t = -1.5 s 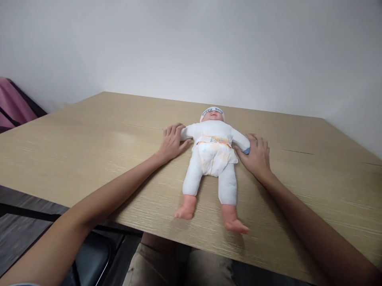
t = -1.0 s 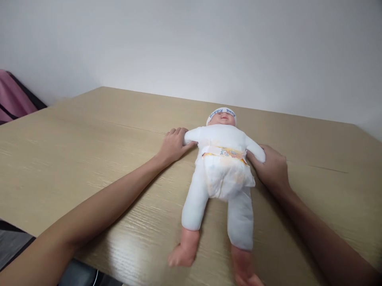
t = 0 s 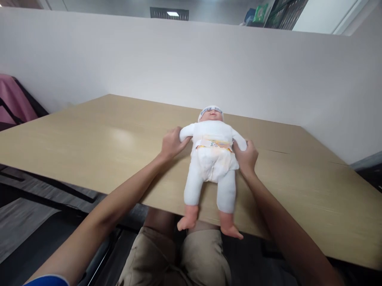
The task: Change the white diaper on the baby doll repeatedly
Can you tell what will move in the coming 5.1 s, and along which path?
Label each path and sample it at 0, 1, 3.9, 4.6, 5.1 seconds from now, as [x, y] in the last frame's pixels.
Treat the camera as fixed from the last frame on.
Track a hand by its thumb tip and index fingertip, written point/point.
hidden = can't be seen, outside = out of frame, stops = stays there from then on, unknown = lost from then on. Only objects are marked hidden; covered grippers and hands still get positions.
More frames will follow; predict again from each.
baby doll in white outfit: [213, 149] outside outside outside outside
white diaper with orange print: [213, 160] outside outside [215, 257] [209, 251]
left hand: [189, 136]/[183, 133] outside outside outside outside
right hand: [234, 139]/[237, 143] [188, 241]/[188, 234] outside [199, 243]/[205, 224] [192, 232]/[201, 214]

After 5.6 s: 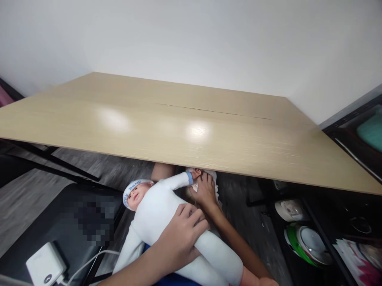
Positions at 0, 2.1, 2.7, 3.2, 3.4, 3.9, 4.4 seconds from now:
baby doll in white outfit: [173, 227] [171, 226] [170, 227] [179, 242] [202, 232] [204, 174] [200, 155]
white diaper with orange print: [204, 185] [206, 194] stops
left hand: [196, 238]/[203, 230] [202, 238]/[203, 228] [197, 248]/[199, 230] [149, 258]/[157, 230] [166, 211]/[166, 185] [171, 150]/[173, 144] [166, 139]/[162, 133]
right hand: [191, 185]/[196, 174] [218, 179]/[218, 179] [173, 190]/[169, 185] [201, 210]/[188, 191] [223, 190]/[215, 176] [233, 154]/[235, 153] [232, 151]/[235, 148]

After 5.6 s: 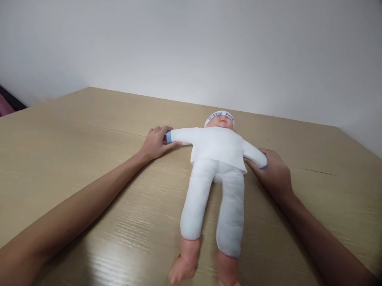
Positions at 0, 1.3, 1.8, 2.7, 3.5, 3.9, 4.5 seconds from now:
baby doll in white outfit: [217, 160] [218, 145] [222, 175] stops
left hand: [181, 142]/[173, 132] [175, 142]/[171, 126] outside outside outside outside outside
right hand: [246, 157]/[254, 152] [250, 162]/[264, 144] outside outside outside outside outside/[191, 265]

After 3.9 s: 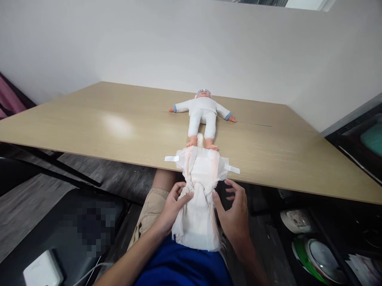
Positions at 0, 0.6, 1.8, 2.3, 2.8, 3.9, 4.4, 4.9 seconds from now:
baby doll in white outfit: [203, 111] [203, 111] [201, 105] [207, 95] [207, 95] [202, 111] [200, 118] [200, 118]
white diaper with orange print: [200, 199] [197, 186] [198, 175] [203, 149] [200, 137] [201, 132] [200, 132] [205, 117]
left hand: [194, 191]/[188, 187] [180, 183]/[181, 168] [216, 128]/[223, 126] [221, 89]/[220, 84] [218, 88]/[220, 84] [179, 136]/[192, 134] [188, 137]/[194, 133] [196, 109]/[194, 112]
right hand: [217, 191]/[226, 181] [188, 170]/[192, 155] [192, 166]/[190, 148] [193, 125]/[193, 119] [197, 114]/[198, 113] [217, 133]/[209, 133] [211, 135]/[207, 128] [213, 112]/[214, 118]

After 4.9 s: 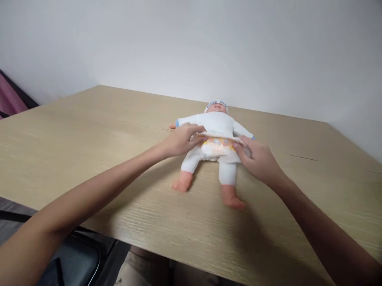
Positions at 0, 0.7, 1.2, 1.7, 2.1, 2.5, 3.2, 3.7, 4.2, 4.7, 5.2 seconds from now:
white diaper with orange print: [218, 148] [211, 157] [211, 161] [208, 162] [208, 162] [207, 162] [211, 158] [205, 158] [206, 158] stops
left hand: [206, 137]/[203, 140] [207, 133]/[195, 143] [232, 143]/[227, 140] [235, 159]/[230, 147] [234, 160]/[230, 146] [229, 158]/[230, 142] [206, 140]/[208, 130] [182, 152]/[175, 151] [195, 132]/[187, 141] [199, 135]/[196, 135] [201, 150]/[198, 153]
right hand: [233, 144]/[233, 151] [225, 138]/[223, 145] [241, 162]/[244, 163] [239, 163]/[245, 165] [245, 159]/[250, 168] [226, 144]/[230, 150] [228, 163]/[223, 144] [199, 141]/[199, 138] [194, 143]/[197, 128] [204, 136]/[201, 128] [216, 150]/[213, 146]

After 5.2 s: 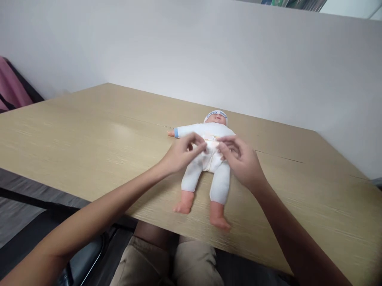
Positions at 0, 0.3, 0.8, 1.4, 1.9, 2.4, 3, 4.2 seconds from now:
left hand: [205, 145]/[202, 148] [202, 174]/[199, 170] [204, 164]/[199, 164] [204, 162]/[198, 162] [202, 159]/[194, 150] [202, 159]/[200, 156] [203, 158]/[201, 156] [202, 151]/[199, 154]
right hand: [218, 146]/[216, 142] [216, 181]/[215, 179] [212, 170]/[212, 170] [209, 169]/[213, 166] [217, 163]/[226, 162] [217, 164]/[219, 165] [213, 168]/[215, 168] [217, 164]/[217, 166]

